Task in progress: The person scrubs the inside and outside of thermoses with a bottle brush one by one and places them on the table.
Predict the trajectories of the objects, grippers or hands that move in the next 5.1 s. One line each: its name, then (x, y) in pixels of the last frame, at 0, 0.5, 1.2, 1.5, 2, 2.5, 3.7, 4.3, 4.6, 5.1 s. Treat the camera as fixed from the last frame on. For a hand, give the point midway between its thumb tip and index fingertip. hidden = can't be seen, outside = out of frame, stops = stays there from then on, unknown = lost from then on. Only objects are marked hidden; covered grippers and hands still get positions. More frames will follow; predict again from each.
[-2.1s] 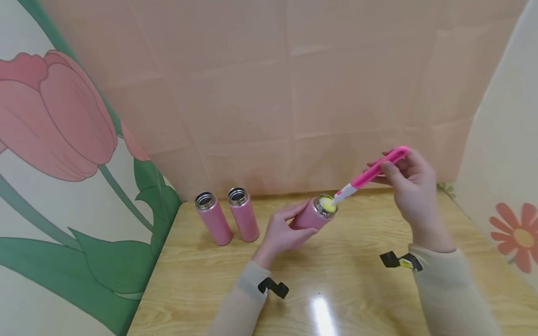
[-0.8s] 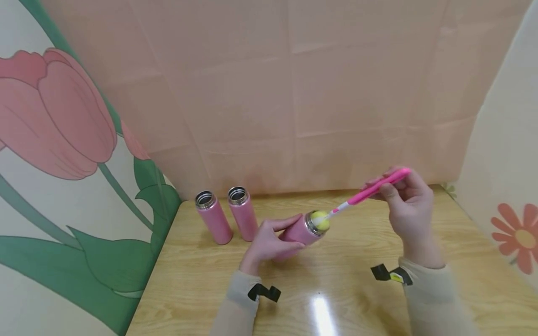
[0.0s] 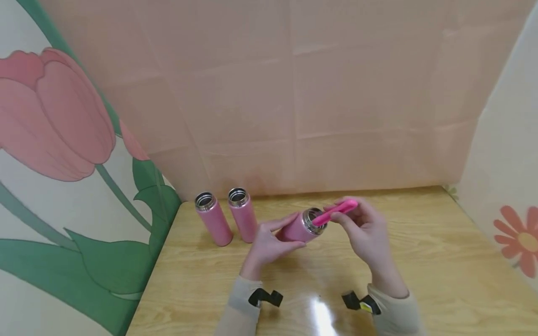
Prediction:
pink bottle brush with yellow sponge head: (315, 223) (318, 227) (335, 220) (339, 221) (345, 219) (345, 220) (315, 225) (320, 223) (328, 220) (335, 220)
right hand: (344, 211) (348, 215) (383, 199) (390, 199) (400, 198) (397, 203) (346, 216) (361, 206) (373, 203) (389, 201)

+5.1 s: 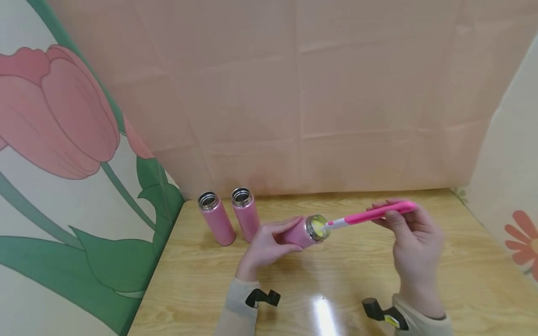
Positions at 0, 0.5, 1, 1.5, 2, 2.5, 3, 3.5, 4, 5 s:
pink bottle brush with yellow sponge head: (340, 222) (346, 222) (350, 223) (346, 221) (319, 229) (315, 230) (317, 234) (326, 227) (337, 225) (342, 225)
right hand: (396, 205) (406, 204) (411, 205) (394, 206) (354, 218) (343, 226) (345, 229) (364, 214) (385, 208) (391, 211)

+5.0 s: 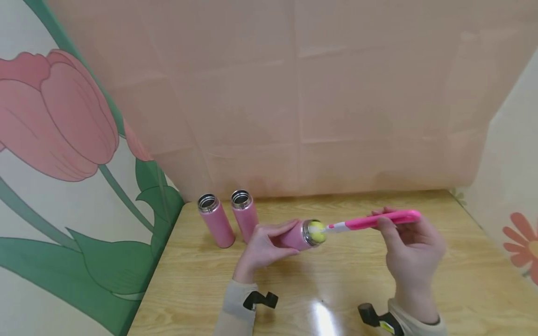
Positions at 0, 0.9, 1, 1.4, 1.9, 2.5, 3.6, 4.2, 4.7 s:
pink bottle brush with yellow sponge head: (341, 227) (313, 230) (314, 230) (315, 230) (338, 224) (349, 221) (366, 221) (379, 224) (418, 213)
right hand: (391, 213) (341, 223) (341, 224) (350, 220) (385, 208) (403, 204) (426, 204) (448, 206) (501, 213)

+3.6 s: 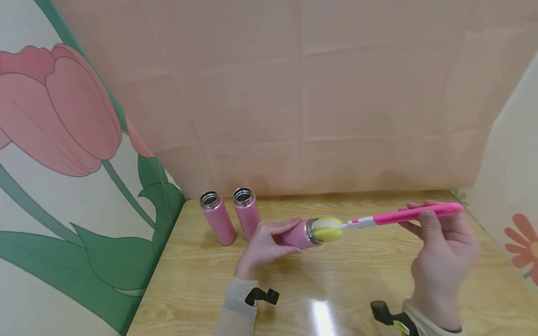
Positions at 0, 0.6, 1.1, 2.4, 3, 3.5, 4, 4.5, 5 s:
pink thermos: (297, 234) (297, 235) (296, 232) (297, 230) (297, 230) (298, 230) (298, 229) (298, 227) (295, 224)
pink bottle brush with yellow sponge head: (369, 221) (383, 224) (423, 214) (387, 204) (374, 201) (372, 194) (378, 193) (382, 201) (385, 206)
left hand: (311, 236) (312, 238) (308, 234) (313, 231) (312, 231) (310, 231) (310, 229) (310, 227) (307, 224)
right hand: (432, 204) (456, 207) (511, 215) (453, 174) (436, 172) (434, 173) (443, 181) (446, 192) (455, 197)

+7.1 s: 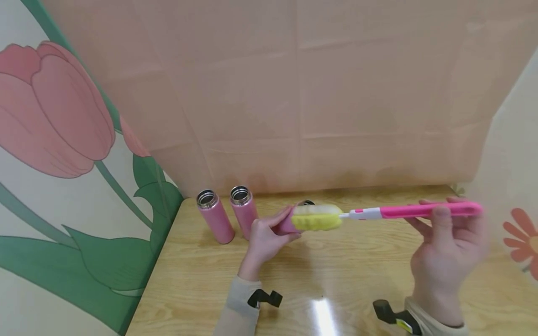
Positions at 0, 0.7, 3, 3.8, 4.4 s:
pink bottle brush with yellow sponge head: (374, 214) (391, 209) (353, 202) (347, 214) (346, 222)
left hand: (306, 222) (303, 220) (291, 208) (288, 206) (286, 206)
right hand: (453, 201) (462, 193) (397, 195) (387, 199) (382, 202)

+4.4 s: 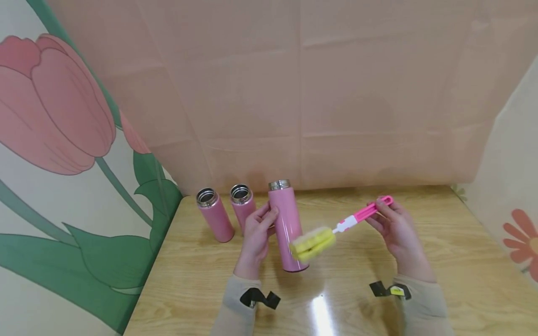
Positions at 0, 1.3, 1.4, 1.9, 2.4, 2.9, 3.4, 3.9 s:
pink bottle brush with yellow sponge head: (348, 222) (347, 223) (350, 214) (352, 204) (353, 203) (352, 203) (351, 208) (347, 218)
left hand: (287, 206) (290, 206) (291, 206) (295, 206) (301, 212) (299, 212) (297, 211) (292, 208)
right hand: (385, 203) (384, 203) (389, 201) (397, 200) (396, 198) (396, 199) (393, 200) (387, 202)

